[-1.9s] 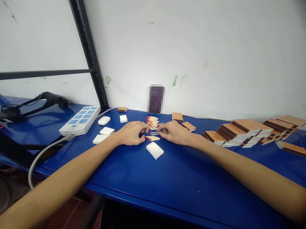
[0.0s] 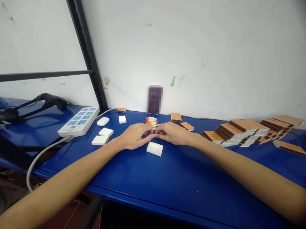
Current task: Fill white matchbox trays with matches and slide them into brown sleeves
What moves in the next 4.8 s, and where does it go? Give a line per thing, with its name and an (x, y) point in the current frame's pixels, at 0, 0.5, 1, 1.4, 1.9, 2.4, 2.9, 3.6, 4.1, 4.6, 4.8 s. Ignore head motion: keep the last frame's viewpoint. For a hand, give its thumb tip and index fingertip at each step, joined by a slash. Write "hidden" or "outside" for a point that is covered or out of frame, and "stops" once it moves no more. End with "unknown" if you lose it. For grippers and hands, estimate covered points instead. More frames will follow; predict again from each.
small bunch of matches: (154, 134) (153, 133) (152, 134) (153, 134) (155, 143) (154, 146) (153, 146) hidden hidden hidden hidden
left hand: (155, 137)/(151, 137) (150, 136)/(147, 136) (151, 136)/(148, 136) (150, 136)/(149, 135) (153, 145)/(150, 148) (148, 147)/(150, 149) (150, 150)/(152, 148) (156, 146)/(151, 142) (147, 133)/(150, 128) (148, 134)/(151, 129) (148, 135)/(152, 131)
right hand: (155, 136)/(156, 138) (152, 135)/(154, 138) (154, 135)/(156, 135) (154, 135)/(157, 137) (160, 147)/(166, 151) (163, 149)/(166, 154) (159, 146)/(161, 152) (161, 134)/(160, 138) (156, 130)/(156, 129) (161, 128)/(158, 127) (161, 128)/(159, 129)

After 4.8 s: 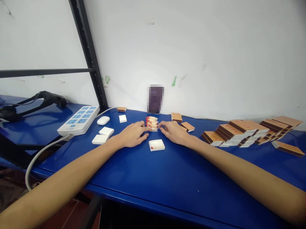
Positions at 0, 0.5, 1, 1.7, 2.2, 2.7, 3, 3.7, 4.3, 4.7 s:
right hand: (161, 128)/(159, 129) (163, 129)/(161, 131) (158, 133)/(160, 136) (155, 131)/(154, 133) (156, 130)/(155, 132) (157, 131)/(156, 132) (158, 132)/(157, 133) (160, 129)/(154, 129) (160, 129)/(153, 129) (160, 129)/(154, 132)

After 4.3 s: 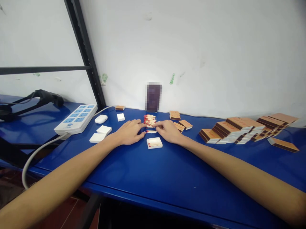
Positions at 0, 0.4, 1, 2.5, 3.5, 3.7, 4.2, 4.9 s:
left hand: (146, 131)/(148, 127) (146, 132)/(146, 127) (145, 132)/(145, 126) (147, 133)/(149, 126) (146, 133)/(147, 126) (146, 133)/(147, 126) (151, 133)/(154, 128) (152, 134)/(155, 127)
right hand: (158, 127)/(151, 127) (158, 127)/(153, 130) (158, 127)/(151, 127) (160, 125)/(155, 127) (156, 126)/(154, 128) (155, 126)/(155, 129) (157, 127)/(157, 130) (159, 127)/(159, 130)

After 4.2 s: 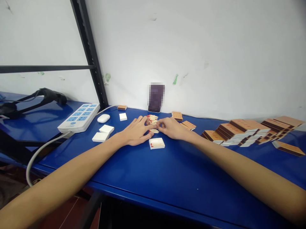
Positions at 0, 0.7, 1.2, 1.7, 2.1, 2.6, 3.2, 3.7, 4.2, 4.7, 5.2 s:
red-tipped match: hidden (159, 126) (159, 127) (164, 129) (164, 131) (155, 135) hidden hidden hidden hidden hidden
left hand: (154, 133)/(156, 128) (154, 134)/(157, 127) (154, 134)/(158, 128) (153, 133)/(155, 126) (150, 132)/(149, 129) (151, 131)/(150, 131) (154, 134)/(151, 133) (153, 133)/(150, 134) (154, 132)/(150, 133) (153, 133)/(149, 132) (156, 132)/(152, 131)
right hand: (160, 127)/(159, 131) (162, 128)/(161, 130) (163, 128)/(161, 131) (167, 132)/(171, 134) (168, 131)/(164, 133) (156, 136)/(158, 138) (153, 133)/(154, 135) (154, 134)/(155, 135) (155, 133)/(155, 136) (155, 133)/(156, 135) (159, 133)/(164, 134)

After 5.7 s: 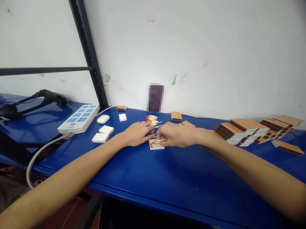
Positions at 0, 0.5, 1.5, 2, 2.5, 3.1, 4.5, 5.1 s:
white matchbox tray: (156, 145) (156, 146) (157, 142) (157, 142) (157, 142) (157, 137) (159, 146) (159, 146)
left hand: (156, 136)/(151, 134) (151, 133)/(148, 136) (146, 134)/(146, 136) (144, 134)/(145, 136) (155, 134)/(154, 134) (155, 143)/(153, 134) (146, 131)/(147, 130) (149, 131)/(149, 128)
right hand: (162, 143)/(165, 146) (161, 142)/(157, 145) (164, 147)/(157, 136) (160, 140)/(160, 140) (166, 136)/(163, 137) (160, 144)/(162, 139) (159, 127)/(159, 131) (156, 131)/(158, 133)

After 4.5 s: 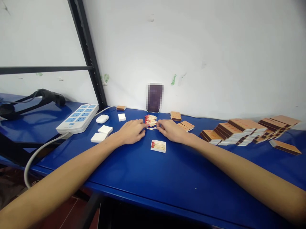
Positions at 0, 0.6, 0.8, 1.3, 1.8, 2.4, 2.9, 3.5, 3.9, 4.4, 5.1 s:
left hand: (145, 131)/(147, 130) (148, 131)/(149, 128) (149, 131)/(149, 131) (149, 132)/(148, 133) (153, 134)/(153, 131) (151, 135)/(152, 128) (154, 135)/(154, 127) (152, 135)/(152, 130) (151, 134)/(152, 129) (150, 135)/(151, 130) (149, 133)/(151, 133)
right hand: (158, 127)/(159, 131) (155, 131)/(157, 133) (155, 130)/(156, 132) (157, 128)/(153, 127) (157, 128)/(152, 127) (157, 128)/(152, 127) (161, 128)/(157, 125) (158, 128)/(157, 127) (156, 127)/(156, 129) (157, 126)/(157, 129) (158, 125)/(157, 127)

